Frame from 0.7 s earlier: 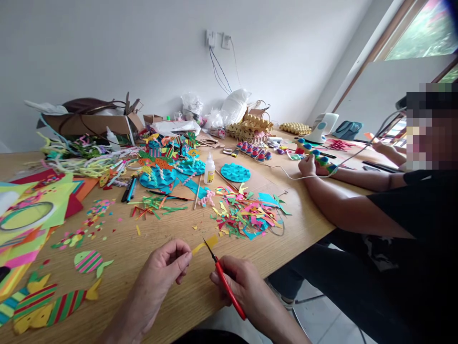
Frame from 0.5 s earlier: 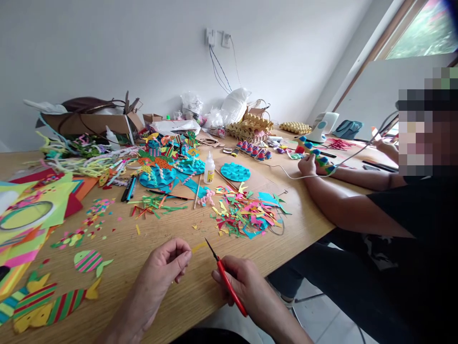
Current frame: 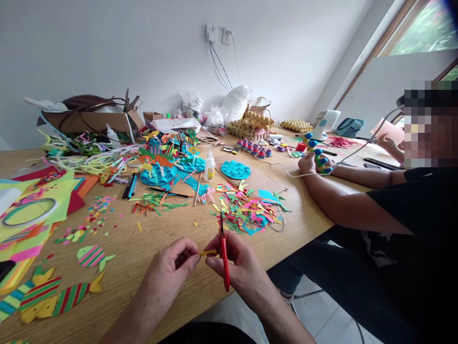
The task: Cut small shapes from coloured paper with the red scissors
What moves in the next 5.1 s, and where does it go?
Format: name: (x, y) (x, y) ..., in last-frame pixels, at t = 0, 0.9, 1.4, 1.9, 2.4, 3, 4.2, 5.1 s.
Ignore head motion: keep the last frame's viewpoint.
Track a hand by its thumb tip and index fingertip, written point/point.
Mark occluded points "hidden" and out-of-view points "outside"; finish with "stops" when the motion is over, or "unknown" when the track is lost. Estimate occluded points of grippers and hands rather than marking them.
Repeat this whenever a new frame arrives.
red-handled scissors: (225, 255) (211, 250) (197, 291) (192, 284) (195, 254) (184, 250) (181, 293) (185, 295)
yellow paper strip: (207, 252) (182, 245) (176, 240) (172, 241) (169, 258) (166, 255) (164, 250) (163, 255)
left hand: (201, 257)/(198, 263) (179, 252)/(176, 263) (170, 250)/(175, 260) (168, 251)/(171, 261) (168, 259)/(166, 274) (170, 258)/(168, 275) (163, 254)/(168, 264) (159, 257)/(163, 265)
right hand: (205, 258)/(211, 251) (195, 247)/(204, 252) (179, 285)/(192, 295) (175, 278)/(186, 294) (176, 260)/(181, 255) (171, 254)/(175, 250) (160, 281)/(175, 290) (162, 288)/(189, 293)

